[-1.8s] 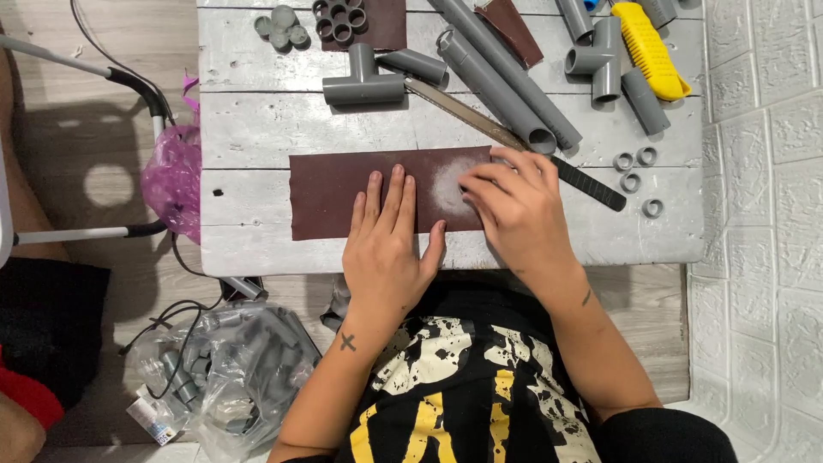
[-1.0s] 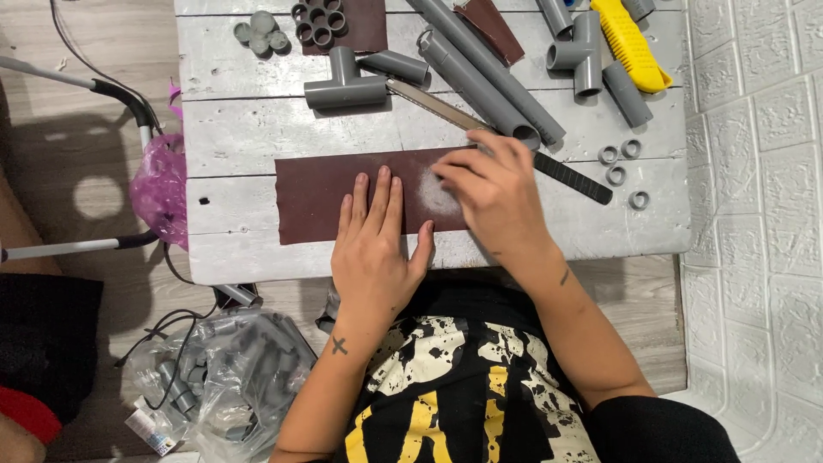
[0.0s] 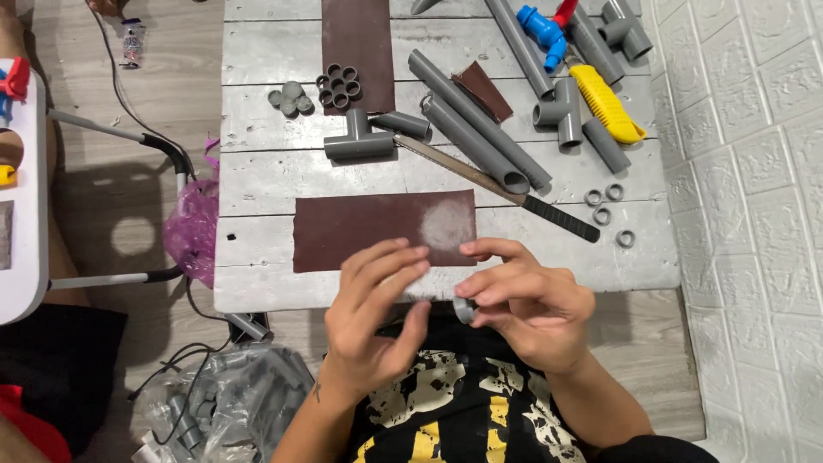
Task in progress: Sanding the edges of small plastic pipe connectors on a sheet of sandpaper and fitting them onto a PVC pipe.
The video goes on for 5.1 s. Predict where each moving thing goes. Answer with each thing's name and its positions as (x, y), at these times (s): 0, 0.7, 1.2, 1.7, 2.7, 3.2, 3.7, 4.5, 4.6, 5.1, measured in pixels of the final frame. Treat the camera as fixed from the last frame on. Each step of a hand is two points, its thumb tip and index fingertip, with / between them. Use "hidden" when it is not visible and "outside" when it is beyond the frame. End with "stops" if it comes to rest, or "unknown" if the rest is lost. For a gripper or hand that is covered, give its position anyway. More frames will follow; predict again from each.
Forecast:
small grey plastic ring: (464, 310) (444, 296) (439, 310) (440, 315) (437, 316) (442, 310) (444, 325) (437, 332) (434, 332) (435, 320)
small grey plastic ring: (593, 197) (585, 196) (580, 195) (460, 314) (460, 310) (455, 308) (458, 318) (456, 324) (454, 322) (486, 287)
left hand: (429, 302)/(426, 263) (443, 304)/(442, 292) (437, 316)/(433, 289) (438, 311)/(434, 290) (437, 313)/(425, 297) (438, 308)/(442, 310) (445, 328)/(443, 317) (446, 332)/(435, 303) (444, 330)/(429, 302) (439, 319)/(417, 291)
right hand: (472, 326)/(482, 304) (573, 202)/(583, 181) (566, 197)/(584, 189) (456, 316)/(470, 315) (461, 314)/(467, 310) (451, 306)/(458, 307) (451, 314)/(458, 313) (453, 334)/(463, 325) (452, 338)/(467, 322) (487, 293)/(490, 288)

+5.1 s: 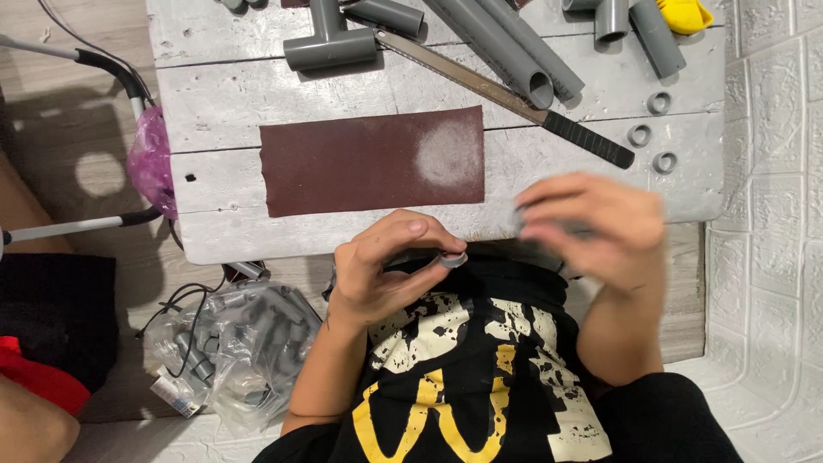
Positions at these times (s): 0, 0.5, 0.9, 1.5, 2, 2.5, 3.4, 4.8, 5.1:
small grey plastic ring: (453, 258) (457, 251) (461, 248) (473, 204) (451, 162) (447, 161) (452, 175) (448, 179) (443, 162)
small grey plastic ring: (519, 221) (604, 157) (672, 106) stops
left hand: (456, 255)/(432, 225) (455, 254)/(422, 218) (452, 237)/(443, 208) (435, 203)/(444, 184) (442, 183)/(412, 133) stops
right hand: (516, 225)/(521, 220) (577, 165)/(583, 153) (477, 240)/(470, 242) (478, 211)/(475, 209) (466, 174)/(469, 162) (449, 163)/(443, 154) (457, 177)/(444, 164) (451, 176)/(440, 171) (446, 160)/(435, 153)

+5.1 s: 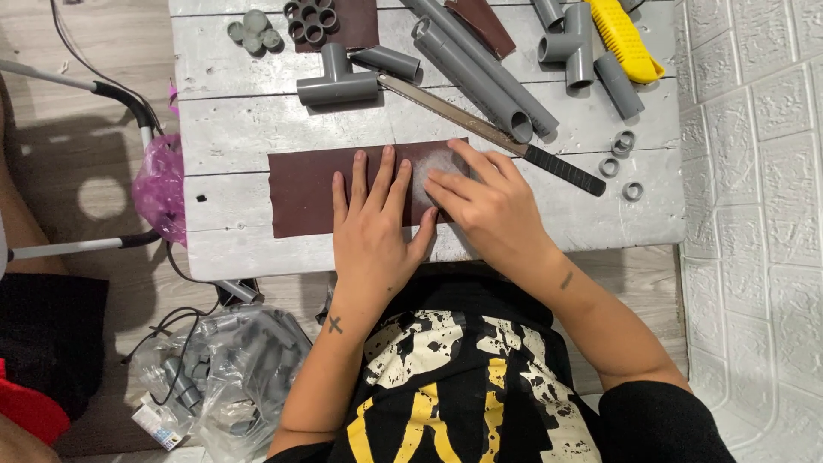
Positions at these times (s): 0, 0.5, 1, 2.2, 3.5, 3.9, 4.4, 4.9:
small grey plastic ring: (432, 185) (487, 138) (545, 88) stops
small grey plastic ring: (626, 139) (626, 139) (626, 139) hidden (594, 160) stops
small grey plastic ring: (633, 190) (633, 190) (633, 190) (634, 176) (620, 183) stops
left hand: (431, 210)/(408, 163) (431, 208)/(408, 161) (435, 206)/(412, 162) (606, 148)/(602, 140) (584, 160)/(588, 156) (576, 166)/(586, 155) (574, 174)/(590, 148) (588, 185)/(590, 151)
right hand: (434, 184)/(424, 178) (491, 173)/(488, 173) (655, 153)/(660, 130) (625, 199)/(635, 177) (612, 195)/(618, 179) (611, 196)/(617, 177) (642, 168)/(621, 139) (639, 176)/(625, 152)

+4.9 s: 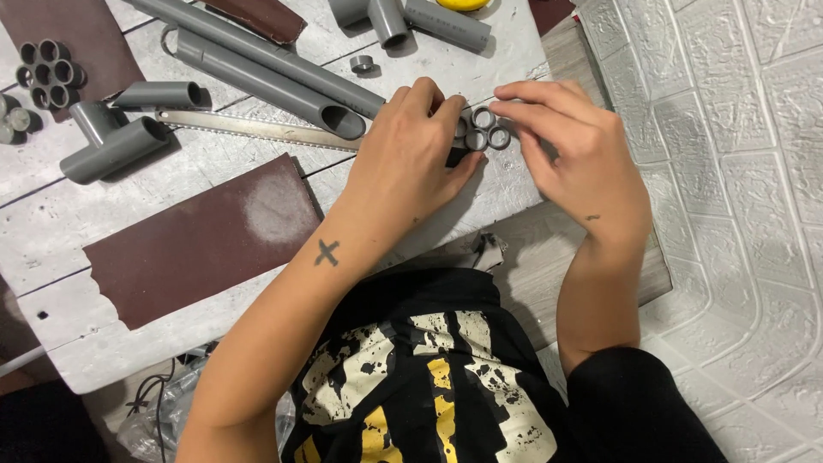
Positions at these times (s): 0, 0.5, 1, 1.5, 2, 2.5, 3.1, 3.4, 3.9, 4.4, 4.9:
small grey plastic ring: (459, 127) hidden hidden hidden hidden hidden hidden hidden (71, 260) (67, 262) (81, 260)
small grey plastic ring: (482, 118) (477, 117) (473, 120) hidden hidden hidden hidden hidden (73, 242) (74, 242) (81, 244)
small grey plastic ring: (476, 139) (472, 136) (469, 138) (473, 143) (439, 137) (289, 183) (89, 270) (79, 272) (97, 260) (98, 258) (109, 253)
small grey plastic ring: (499, 138) (494, 133) (492, 135) (491, 138) (461, 128) (315, 163) (113, 250) (94, 249) (100, 241) stops
left hand: (471, 151)/(456, 114) (467, 151)/(473, 106) (463, 154)/(479, 103) (475, 159)/(487, 106) (432, 160)/(442, 104) (294, 212)/(274, 136) (117, 283)/(50, 254) (104, 269)/(37, 240) (102, 276)/(41, 249) (101, 275)/(46, 244) (111, 269)/(72, 238)
right hand: (519, 126)/(490, 107) (496, 143)/(479, 110) (493, 145)/(481, 110) (496, 146)/(484, 117) (468, 146)/(450, 101) (325, 188)/(273, 149) (132, 262)/(78, 262) (113, 252)/(65, 252) (123, 227)/(83, 227) (119, 237)/(93, 231) (118, 240)/(99, 236)

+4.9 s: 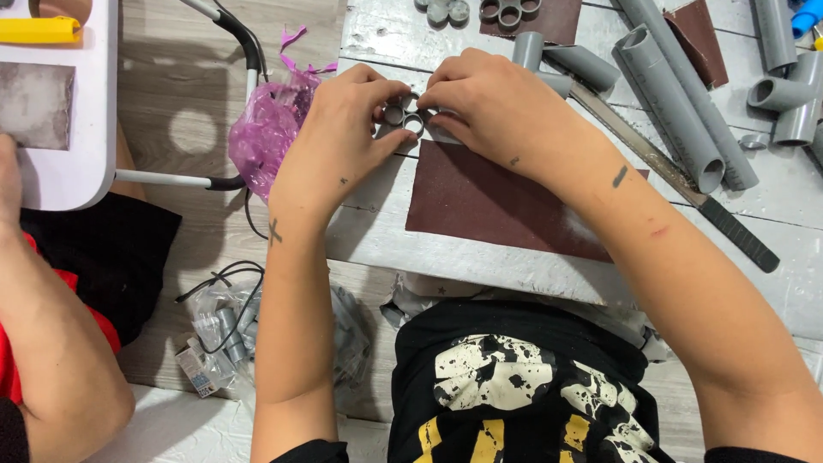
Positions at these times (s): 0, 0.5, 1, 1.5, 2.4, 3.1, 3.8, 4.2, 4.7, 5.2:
small grey plastic ring: (393, 114) (394, 117) (393, 118) (390, 119) (393, 123) (392, 124) (390, 120) (390, 119) (390, 118) (410, 125)
small grey plastic ring: (410, 103) (411, 105) (410, 105) (408, 106) (408, 110) (407, 110) (405, 108) (403, 104) (407, 108) (431, 112)
small grey plastic ring: (413, 125) (413, 126) (413, 127) (410, 129) (414, 132) (411, 132) (410, 128) (408, 127) (410, 129) (427, 133)
small grey plastic ring: (428, 116) (430, 116) (430, 113) (428, 114) (429, 116) (428, 117) (426, 115) (422, 118) (424, 119) (603, 212)
left hand: (404, 138)/(409, 94) (404, 139)/(407, 99) (403, 139)/(406, 97) (401, 148)/(405, 75) (404, 141)/(405, 95) (401, 145)/(400, 85) (401, 140)/(405, 96) (403, 136)/(405, 95) (401, 138)/(406, 94) (435, 135)/(429, 92)
right hand: (440, 121)/(429, 107) (439, 121)/(432, 107) (438, 123)/(430, 97) (443, 131)/(427, 98) (437, 126)/(426, 104) (440, 123)/(425, 99) (435, 123)/(426, 105) (432, 121)/(421, 116) (445, 127)/(436, 130) (619, 230)/(607, 201)

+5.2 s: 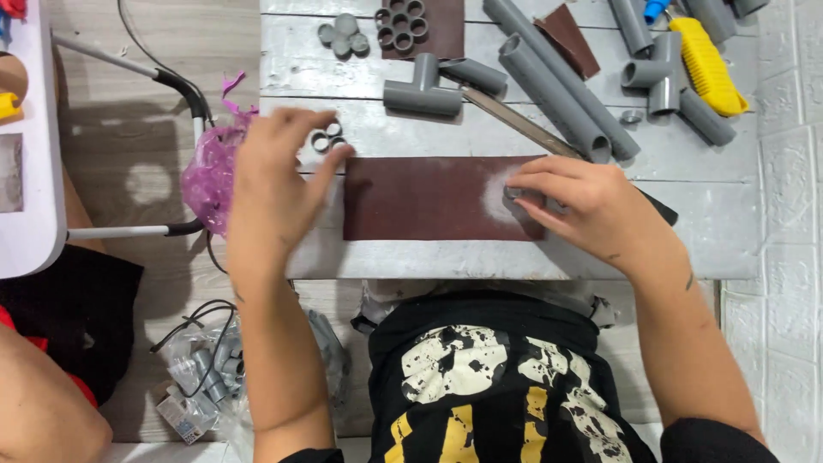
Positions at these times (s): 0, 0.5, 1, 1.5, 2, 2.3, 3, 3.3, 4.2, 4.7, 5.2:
small grey plastic ring: (512, 194) (531, 205) (519, 206) (500, 213) (495, 191) (495, 210) (511, 200) (497, 190) (499, 193) (501, 196) (510, 214)
left hand: (348, 151)/(334, 116) (492, 218)/(471, 172) (498, 229)/(459, 170) stops
right hand: (530, 208)/(512, 184) (534, 222)/(520, 193) (527, 218)/(517, 196) (512, 220)/(498, 204) (509, 196)/(492, 184) (510, 222)/(496, 203) (525, 212)/(506, 195) (514, 198)/(497, 185) (512, 205)/(502, 188) (518, 211)/(502, 193) (525, 226)/(510, 208)

